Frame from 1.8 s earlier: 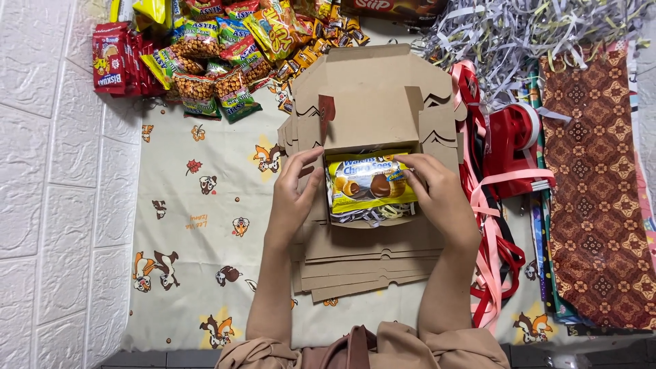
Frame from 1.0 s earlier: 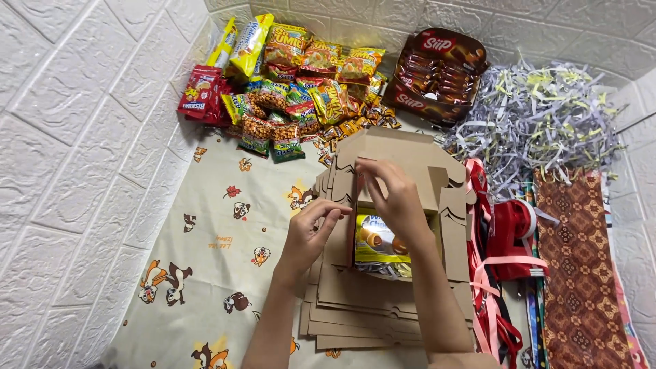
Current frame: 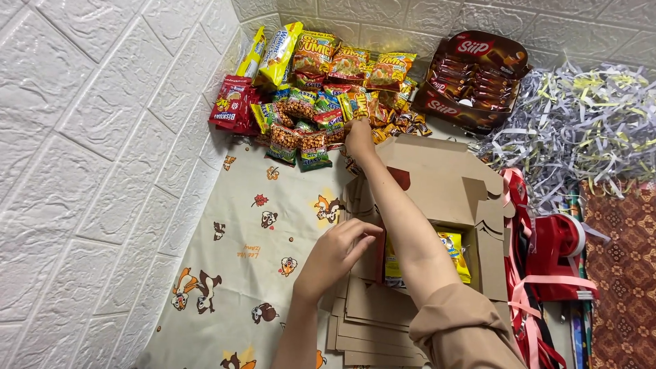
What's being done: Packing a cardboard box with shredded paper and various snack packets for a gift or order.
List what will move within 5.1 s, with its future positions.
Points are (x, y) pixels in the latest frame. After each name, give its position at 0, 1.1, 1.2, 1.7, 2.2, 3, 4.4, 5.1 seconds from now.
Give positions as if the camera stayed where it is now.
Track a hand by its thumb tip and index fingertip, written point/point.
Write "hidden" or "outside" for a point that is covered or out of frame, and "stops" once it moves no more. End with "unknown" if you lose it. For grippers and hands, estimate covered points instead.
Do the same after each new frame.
yellow So Yumie snack packet: (355, 108) (377, 113) (380, 135) (419, 237) (443, 252) (462, 256) (449, 224) (468, 235)
left hand: (373, 236)/(382, 233) (369, 221)/(354, 188) (376, 225)/(339, 186) (416, 267)/(401, 221) (428, 280)/(418, 229) (413, 256)/(400, 241) (411, 247)/(402, 239) (445, 274)/(437, 271)
right hand: (354, 135)/(347, 127) (393, 125)/(380, 111) (406, 162)/(388, 144) (447, 234)/(450, 213) (469, 233)/(471, 233) (509, 226)/(498, 232) (497, 240)/(494, 244) (525, 240)/(514, 245)

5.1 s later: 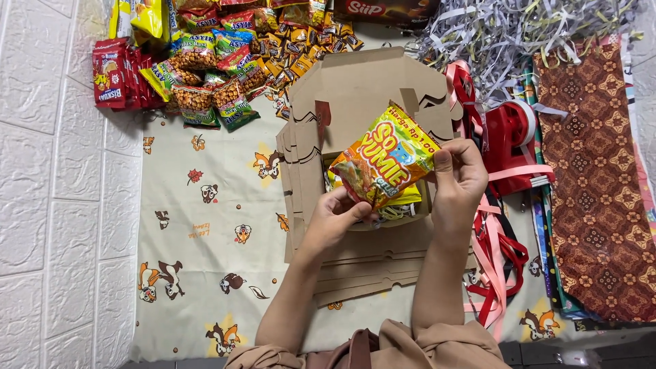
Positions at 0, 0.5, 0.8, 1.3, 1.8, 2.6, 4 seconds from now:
yellow So Yumie snack packet: (385, 159) (391, 167) (380, 157) (387, 152) (386, 160) (363, 186) (351, 190)
left hand: (373, 205)/(368, 203) (388, 221)/(383, 223) (378, 205)/(372, 203) (356, 194)/(340, 178) (355, 198)/(348, 203) (325, 186)/(320, 156) (328, 188)/(318, 153)
right hand: (446, 147)/(440, 155) (456, 144)/(447, 152) (446, 141)/(435, 141) (408, 145)/(441, 112) (405, 152)/(439, 114) (370, 173)/(368, 150) (351, 215)/(338, 175)

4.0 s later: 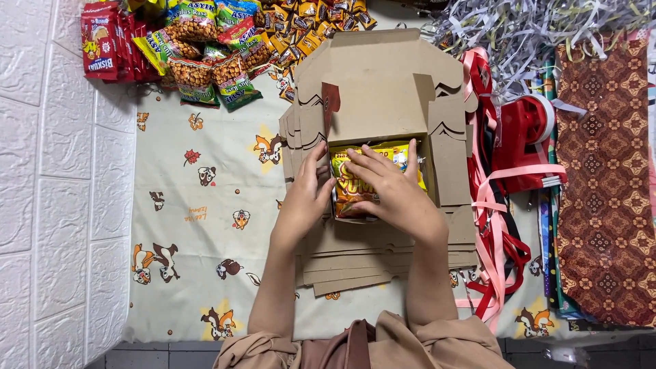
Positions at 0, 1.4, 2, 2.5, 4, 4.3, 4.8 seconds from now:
green Asyik peanut packet: (235, 83) (235, 83) (235, 83) (235, 83) (252, 82) (299, 165) (360, 192)
left hand: (333, 179)/(325, 141) (334, 177)/(325, 141) (322, 173)/(315, 140) (262, 174)/(250, 147) (216, 156)/(213, 139) (250, 160)/(239, 131) (359, 201)/(360, 168)
right hand: (356, 207)/(345, 165) (351, 200)/(344, 159) (349, 179)/(342, 154) (291, 149)/(253, 132) (264, 76)/(267, 68) (311, 144)/(305, 145) (363, 191)/(371, 144)

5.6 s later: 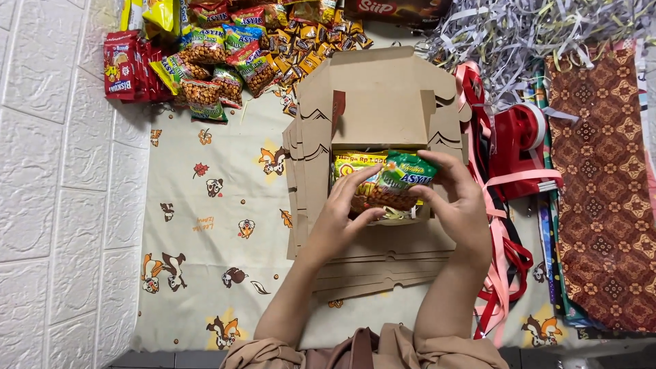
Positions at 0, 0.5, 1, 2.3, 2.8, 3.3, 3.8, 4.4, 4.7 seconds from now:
green Asyik peanut packet: (398, 181) (403, 196) (399, 199) (393, 210) (394, 205) stops
left hand: (384, 209)/(377, 168) (374, 196)/(379, 178) (375, 198)/(379, 180) (376, 211)/(376, 188) (372, 204)/(371, 180) (370, 201)/(374, 185) (374, 202)/(383, 190) (387, 211)/(397, 202) (381, 205)/(387, 195)
right hand: (412, 190)/(423, 150) (409, 194)/(408, 173) (404, 198)/(409, 182) (389, 203)/(384, 194) (396, 188)/(392, 172) (396, 186)/(392, 171) (410, 170)/(406, 159) outside outside

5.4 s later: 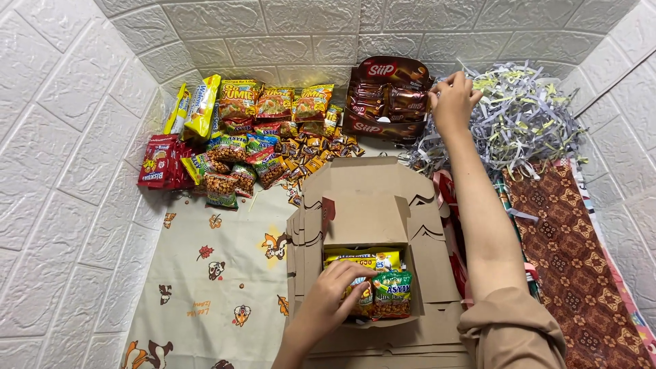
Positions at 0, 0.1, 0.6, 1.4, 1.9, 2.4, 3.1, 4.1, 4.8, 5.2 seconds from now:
brown Siip snack bar: (408, 99) (414, 88) (399, 215) (359, 253) (346, 244) (399, 240) (389, 250) (354, 254) stops
left hand: (366, 285)/(374, 275) (363, 282)/(371, 274) (342, 273)/(341, 247) (344, 268)/(337, 253) (330, 261)/(325, 254) (358, 270)/(353, 249) (346, 275)/(345, 263) (349, 275)/(352, 261) stops
right hand: (429, 94)/(434, 94) (436, 90)/(439, 93) (435, 208)/(436, 209) (384, 263)/(393, 235) (375, 273)/(386, 237) (395, 263)/(404, 241) (399, 249)/(412, 235) (372, 253)/(371, 244) (368, 260)/(363, 251) (366, 262)/(362, 252)

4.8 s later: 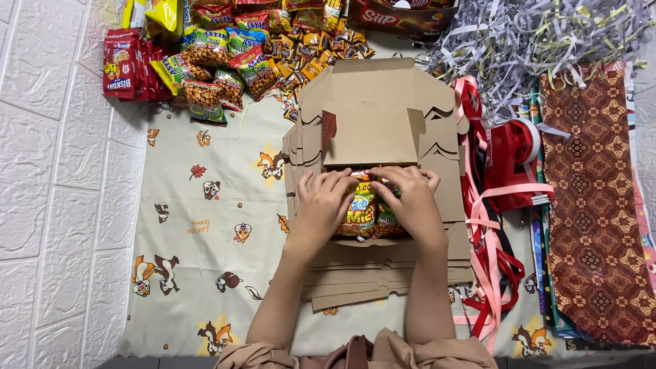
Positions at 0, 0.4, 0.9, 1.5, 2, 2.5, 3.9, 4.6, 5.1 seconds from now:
brown Siip snack bar: (361, 175) (362, 175) (364, 173) (371, 172) (377, 172) stops
red Biskuat packet: (120, 64) (120, 64) (120, 64) (120, 64) (120, 64) (119, 64) (372, 184) (411, 166) (412, 170)
left hand: (353, 195)/(358, 183) (352, 195)/(357, 182) (350, 195)/(352, 184) (169, 195)/(193, 199) (143, 184)/(170, 188) (129, 180)/(159, 185) (365, 185)/(359, 173) (371, 189)/(376, 174) (367, 189)/(373, 176)
right hand: (374, 183)/(369, 173) (371, 184)/(368, 174) (367, 187)/(366, 175) (212, 163)/(198, 164) (163, 116)/(152, 106) (131, 107)/(127, 95) (393, 194)/(391, 149) (422, 163)/(430, 138) (423, 166)/(427, 142)

